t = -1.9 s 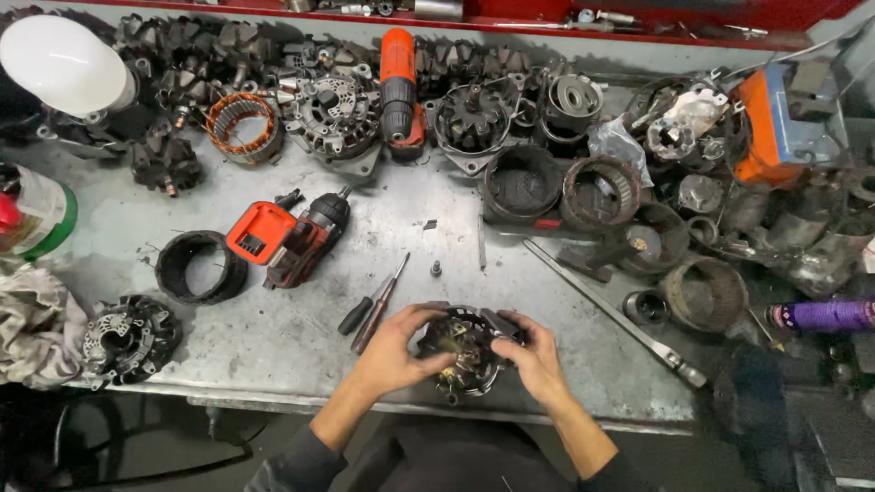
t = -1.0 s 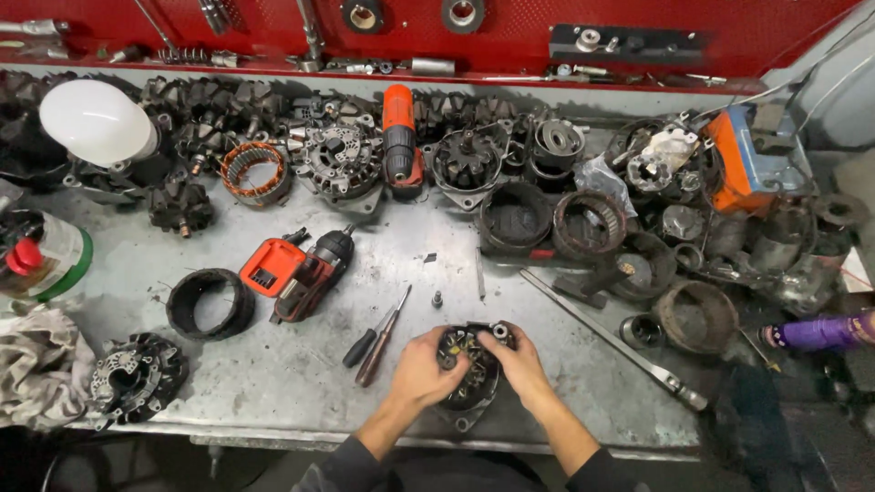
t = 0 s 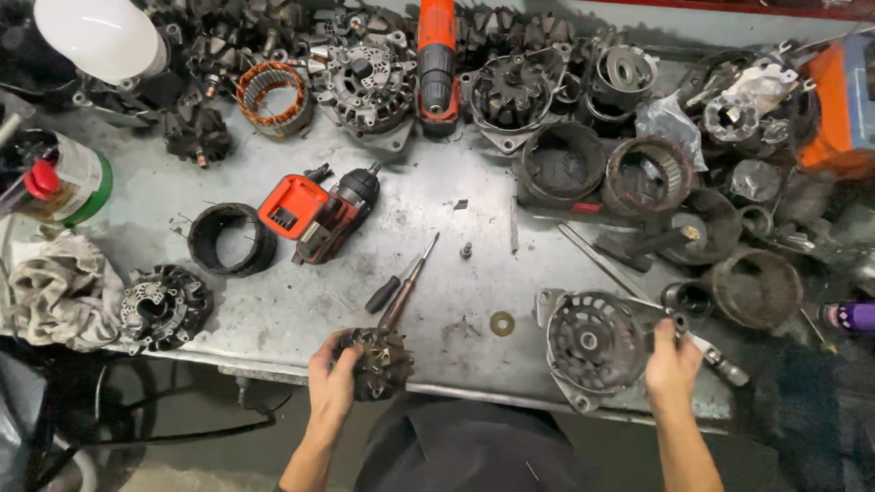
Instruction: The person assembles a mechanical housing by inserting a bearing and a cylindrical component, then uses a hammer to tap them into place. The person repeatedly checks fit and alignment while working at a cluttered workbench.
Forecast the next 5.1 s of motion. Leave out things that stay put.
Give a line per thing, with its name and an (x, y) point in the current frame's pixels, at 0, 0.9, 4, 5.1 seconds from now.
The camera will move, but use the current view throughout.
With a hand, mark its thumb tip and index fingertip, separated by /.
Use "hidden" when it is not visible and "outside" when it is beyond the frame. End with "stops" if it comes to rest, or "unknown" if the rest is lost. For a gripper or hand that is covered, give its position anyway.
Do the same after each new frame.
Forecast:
claw-pole rotor with shaft: (375, 362) (423, 202) (447, 196) (447, 196)
orange and black impact wrench: (320, 213) (320, 213) (273, 152) (289, 160)
left hand: (355, 352)/(358, 333) (418, 185)/(399, 176) (288, 174)/(264, 170) (278, 166)/(283, 163)
right hand: (667, 326)/(667, 334) (655, 386)/(672, 377) (428, 462)/(409, 432) outside

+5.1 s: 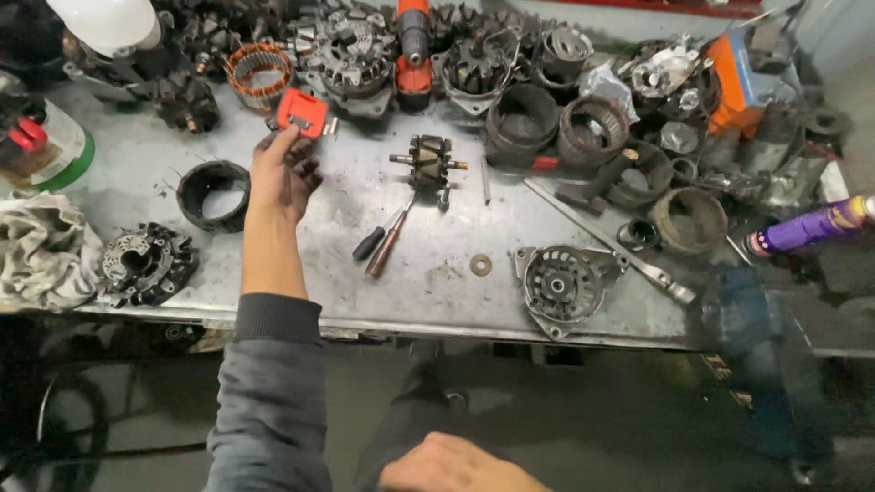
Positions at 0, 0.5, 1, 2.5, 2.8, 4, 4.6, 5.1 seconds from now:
aluminium alternator end housing: (563, 286) (563, 286) (563, 286) (563, 286) (563, 286) (505, 289) (475, 314) (464, 300)
orange and black impact wrench: (298, 123) (283, 144) (294, 148) stops
flat brass washer: (480, 265) (480, 265) (480, 265) (328, 252) (340, 257) stops
small steel spacer ring: hidden hidden hidden hidden (441, 281) hidden (527, 270) (527, 270)
left hand: (288, 128)/(289, 131) (328, 136)/(293, 143) (445, 262)/(438, 255) (347, 248)/(331, 254) (462, 277)/(450, 266) (547, 233)/(520, 232) (528, 272)/(497, 266) (517, 275)/(495, 262)
right hand: (428, 487)/(400, 476) (489, 416)/(488, 412) (564, 339)/(572, 350) (651, 274)/(643, 273) (609, 281)/(625, 270) (551, 307)/(541, 341) (502, 340)/(469, 371) (490, 341)/(452, 373)

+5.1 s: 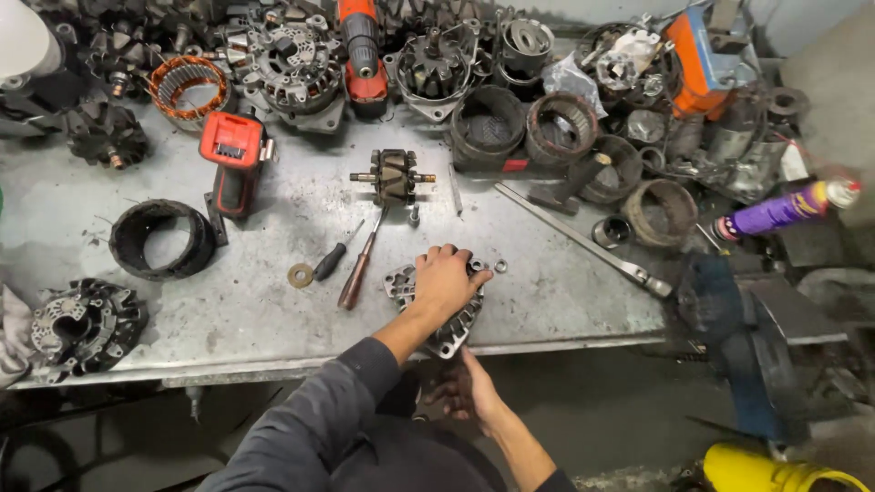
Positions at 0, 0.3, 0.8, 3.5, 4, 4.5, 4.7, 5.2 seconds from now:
aluminium alternator end housing: (437, 301) (432, 300) (445, 285) stops
long brown-handled screwdriver with metal cap: hidden hidden hidden outside outside (65, 31) (235, 135) (351, 208)
left hand: (489, 275)/(465, 262) (488, 286)/(470, 270) (469, 413)/(452, 386) outside outside (92, 46)/(81, 22) (248, 142)/(249, 126) (364, 218)/(357, 193)
right hand: (468, 345)/(432, 382) (467, 351)/(432, 382) (483, 330)/(462, 342) unknown

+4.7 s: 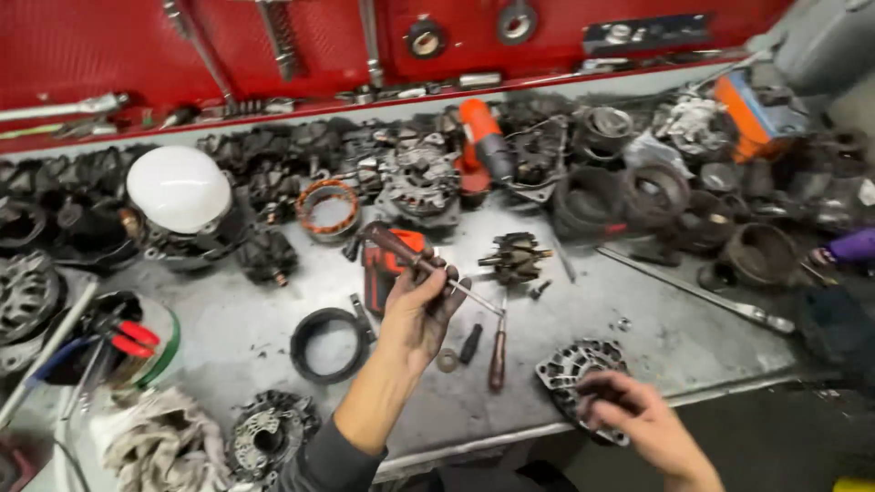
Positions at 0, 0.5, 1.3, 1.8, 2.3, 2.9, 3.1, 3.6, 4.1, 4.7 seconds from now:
aluminium alternator end housing: (585, 383) (585, 383) (588, 397) (597, 400) (595, 402) (596, 405) (595, 402) (601, 399) (599, 397) (684, 432)
long brown-handled screwdriver with metal cap: (424, 265) (542, 322) (697, 384) (667, 370) (674, 378) (644, 349) (655, 354) (650, 354) (653, 356) (641, 347)
left hand: (441, 271)/(431, 254) (563, 332)/(537, 304) (598, 403)/(587, 362) (574, 437)/(557, 378) (569, 438)/(558, 376) (617, 469)/(564, 367) (617, 465)/(563, 367) (602, 457)/(562, 363) (581, 440)/(551, 351) (641, 358)/(647, 330)
right hand: (598, 404)/(582, 382) (627, 393)/(612, 401) (749, 348)/(732, 378) (698, 337)/(700, 368) (685, 386)/(690, 404) (645, 325)/(642, 358) (659, 347)/(664, 375) (656, 336)/(669, 333) (662, 371)/(649, 360) (676, 376)/(650, 327)

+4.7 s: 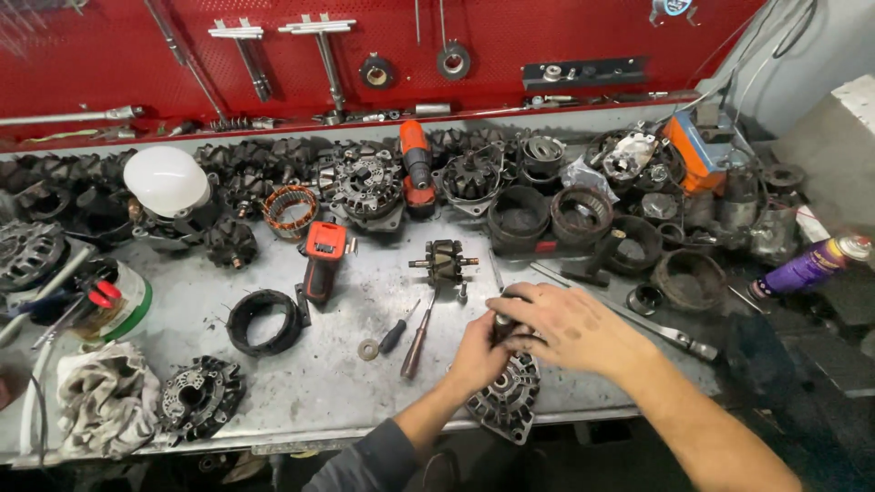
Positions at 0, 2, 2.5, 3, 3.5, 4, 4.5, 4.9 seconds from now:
long brown-handled screwdriver with metal cap: (503, 325) hidden (347, 244) (550, 204) (544, 272) (539, 332) (520, 356) (516, 363)
left hand: (517, 343)/(523, 318) (88, 244)/(96, 258) (413, 301)/(414, 278) (567, 209)/(557, 197) (527, 132)/(523, 128) (539, 346)/(543, 314) (525, 370)/(532, 343) (528, 380)/(526, 353)

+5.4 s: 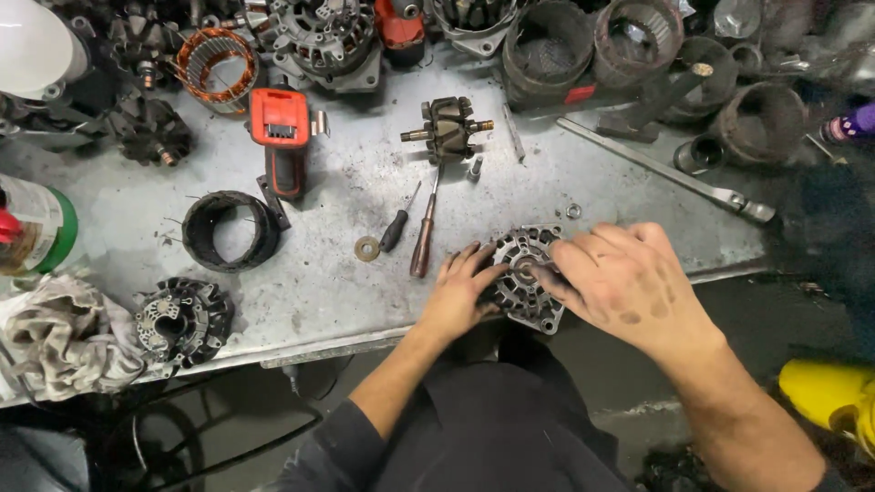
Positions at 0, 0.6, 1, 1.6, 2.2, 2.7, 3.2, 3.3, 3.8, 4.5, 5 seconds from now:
aluminium alternator end housing: (528, 276) (532, 279) (538, 285) (543, 280) (530, 283) (522, 268) (519, 270) (520, 263) (540, 252) (534, 245) (520, 269)
long brown-handled screwdriver with metal cap: (554, 271) (563, 272) (554, 238) (563, 234) (540, 240) (528, 275) (561, 255) (575, 261) hidden hidden (528, 243)
left hand: (495, 313)/(505, 265) (492, 301)/(506, 258) (545, 333)/(495, 247) (564, 335)/(497, 253) (556, 332)/(490, 257) (561, 335)/(499, 256) (563, 323)/(491, 252) (566, 326)/(495, 255) (562, 306)/(535, 270) (557, 308)/(520, 261) (564, 325)/(497, 254)
right hand: (534, 267)/(558, 255) (561, 274)/(574, 261) (548, 213)/(540, 216) (556, 212)/(557, 250) (543, 203)/(529, 221) (528, 301)/(543, 314) (580, 229)/(554, 249) (594, 243)/(574, 273) unknown

